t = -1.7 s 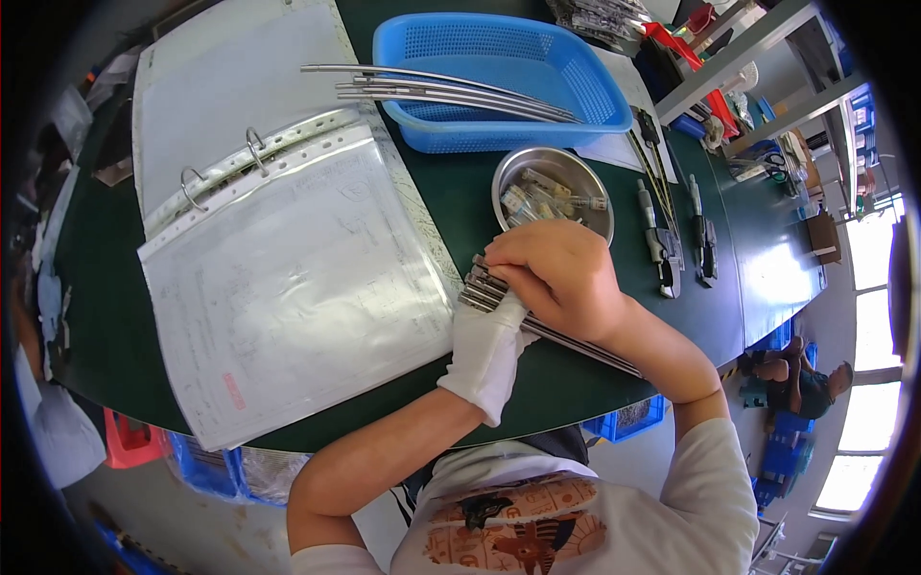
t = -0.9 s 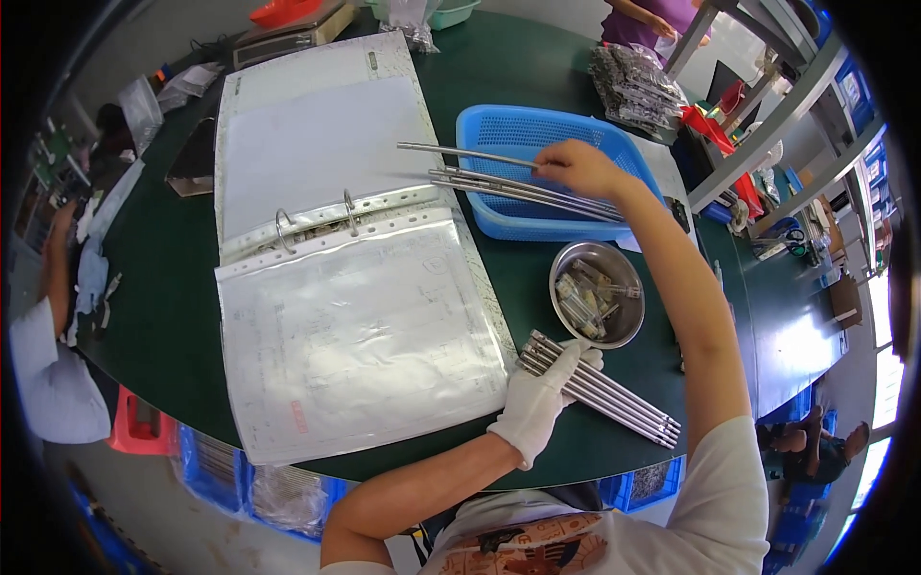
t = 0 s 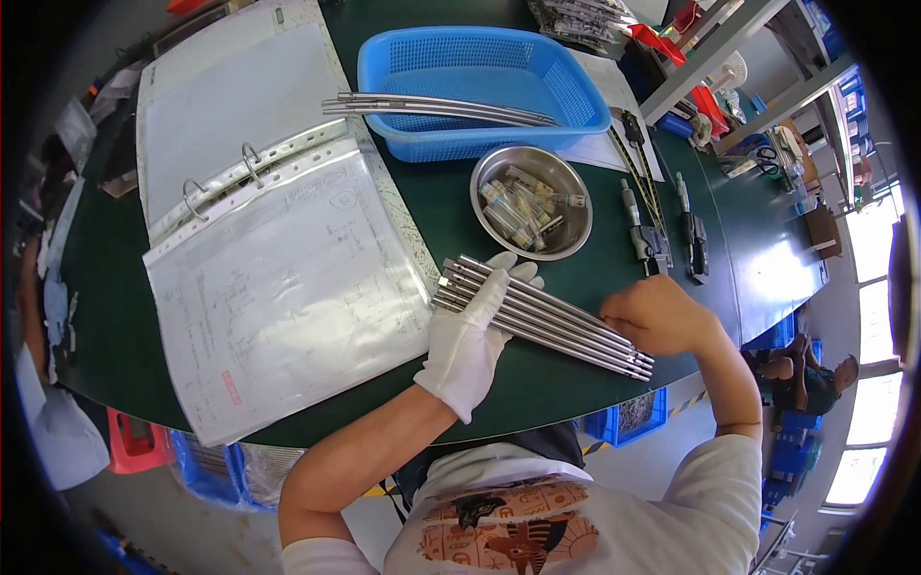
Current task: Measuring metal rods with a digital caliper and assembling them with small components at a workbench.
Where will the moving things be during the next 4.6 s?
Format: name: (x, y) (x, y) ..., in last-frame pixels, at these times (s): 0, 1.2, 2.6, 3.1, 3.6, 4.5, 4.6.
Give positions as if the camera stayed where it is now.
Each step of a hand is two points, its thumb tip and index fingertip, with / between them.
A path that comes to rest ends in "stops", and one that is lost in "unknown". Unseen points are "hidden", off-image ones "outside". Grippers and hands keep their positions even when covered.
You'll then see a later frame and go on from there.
bundle of steel rods: (544, 318) (536, 315) (553, 324) (561, 324) (555, 333) (541, 350) (541, 349)
clear plastic gauge vial: (570, 200) (570, 200) (570, 200) (571, 200) (537, 285) (544, 257) (551, 238)
left hand: (502, 274)/(512, 256) (502, 275)/(501, 260) (496, 279)/(503, 267) (487, 267)/(501, 269) (475, 255)/(487, 282) (485, 257)/(503, 267) (485, 255)/(503, 268)
right hand: (612, 321)/(616, 322) (497, 245)/(488, 229) (625, 175)/(612, 166) (585, 185)/(578, 164) (571, 286)/(564, 270) (557, 259)/(553, 241) (560, 239)/(548, 232)

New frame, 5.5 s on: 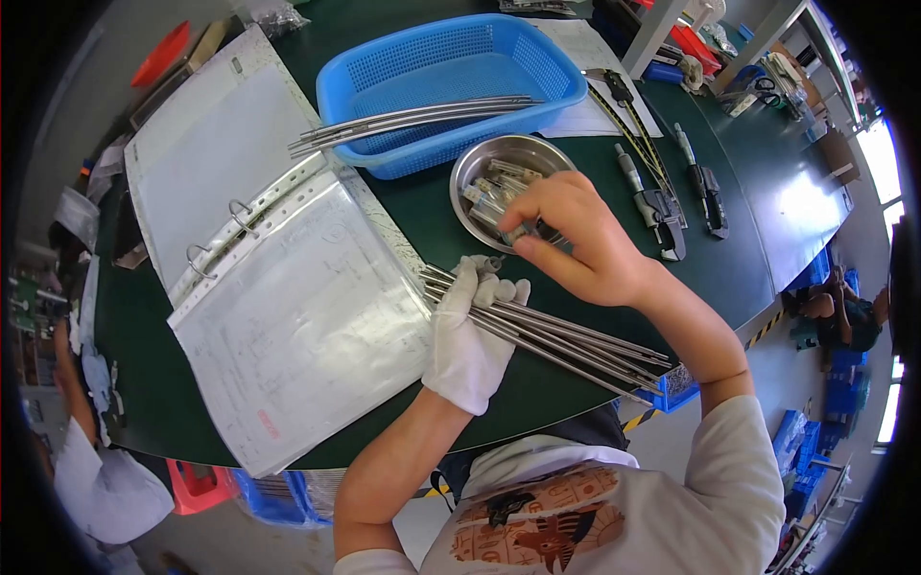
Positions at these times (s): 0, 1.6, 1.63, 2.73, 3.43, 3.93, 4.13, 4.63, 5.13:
bundle of steel rods: (544, 331) (542, 305) (540, 305) (553, 302) stops
clear vial with white label: hidden hidden hidden (540, 179) (528, 172) (512, 188) hidden hidden hidden
left hand: (465, 259)/(483, 264) (483, 277)/(489, 263) (483, 277)/(491, 264) (479, 288)/(507, 278) (475, 290)/(513, 285) (478, 291)/(508, 281) (479, 290)/(509, 281) (481, 287)/(506, 274) (475, 291)/(515, 284)
right hand: (526, 246)/(515, 227) (590, 308)/(582, 256) (588, 290)/(580, 241) (571, 188)/(568, 162) (551, 179)/(546, 161) (554, 185)/(540, 170) (548, 192)/(544, 175) (548, 196)/(559, 184) (573, 208)/(580, 198)

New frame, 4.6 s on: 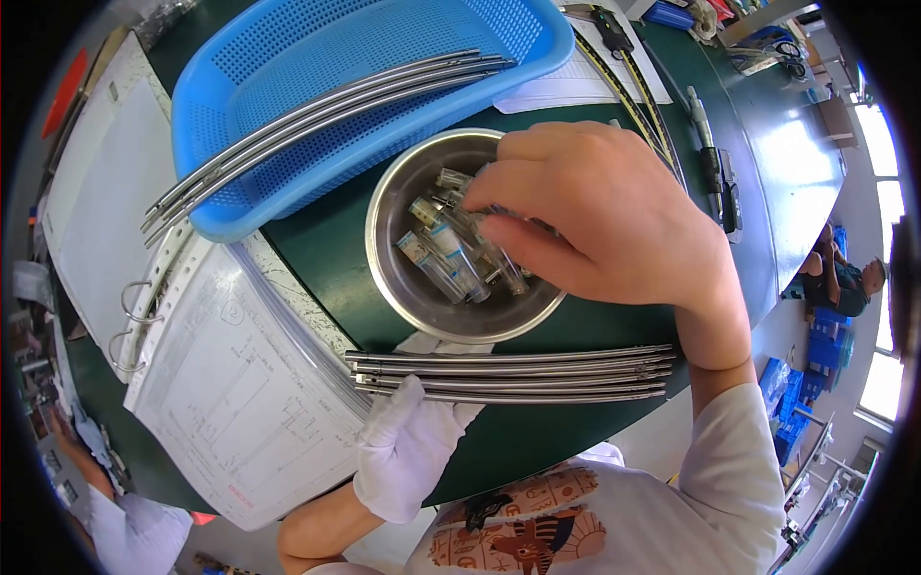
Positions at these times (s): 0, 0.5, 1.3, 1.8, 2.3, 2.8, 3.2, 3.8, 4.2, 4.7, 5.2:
left hand: (413, 378)/(452, 329) (409, 375)/(464, 344) (400, 366)/(458, 359) (404, 376)/(456, 343) (412, 378)/(453, 343) (410, 377)/(462, 347) (409, 377)/(460, 350) (410, 376)/(461, 338) (414, 374)/(466, 346) (411, 375)/(465, 353) (413, 374)/(461, 336)
right hand: (505, 234)/(523, 213) (544, 255)/(556, 239) (495, 231)/(503, 222) (533, 224)/(512, 201) (524, 234)/(495, 202) (512, 229)/(490, 204) (551, 157)/(512, 148) (507, 186)/(508, 175) (522, 203)/(481, 182) (522, 210)/(501, 198) (479, 219)/(497, 195)

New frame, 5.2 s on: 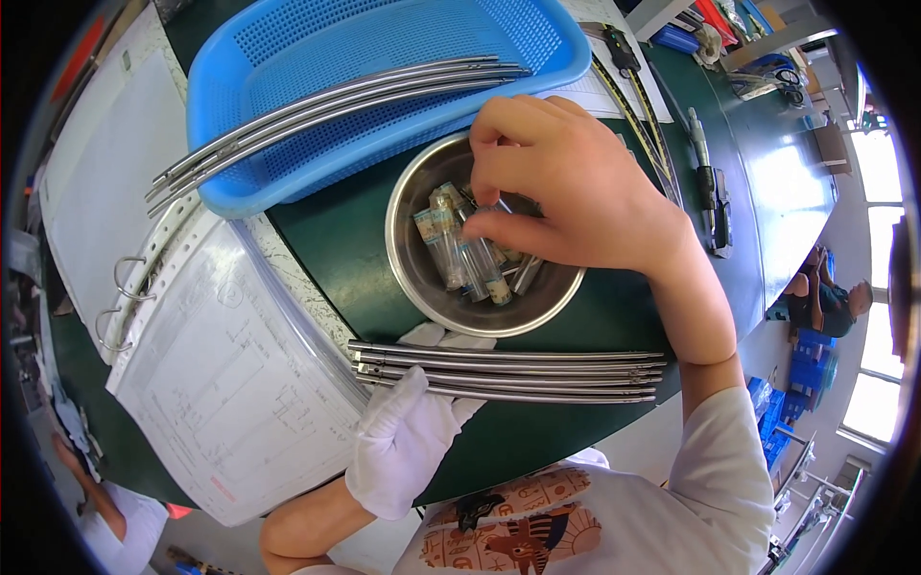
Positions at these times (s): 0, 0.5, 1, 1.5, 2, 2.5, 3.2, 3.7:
bundle of steel rods: (507, 375) (506, 374) (503, 377) (501, 377) (502, 377) (506, 372) (521, 376) (529, 373)
left hand: (415, 366)/(462, 332) (413, 368)/(463, 329) (415, 368)/(470, 349) (414, 360)/(459, 363) (411, 370)/(464, 348) (408, 367)/(449, 391) (396, 364)/(448, 331) (421, 352)/(451, 306)
right hand: (491, 216)/(509, 194) (503, 202)/(505, 186) (517, 206)/(491, 167) (480, 279)/(436, 225) (489, 231)/(475, 214) (491, 226)/(454, 181) (440, 514)/(402, 489) (350, 561)/(287, 537)

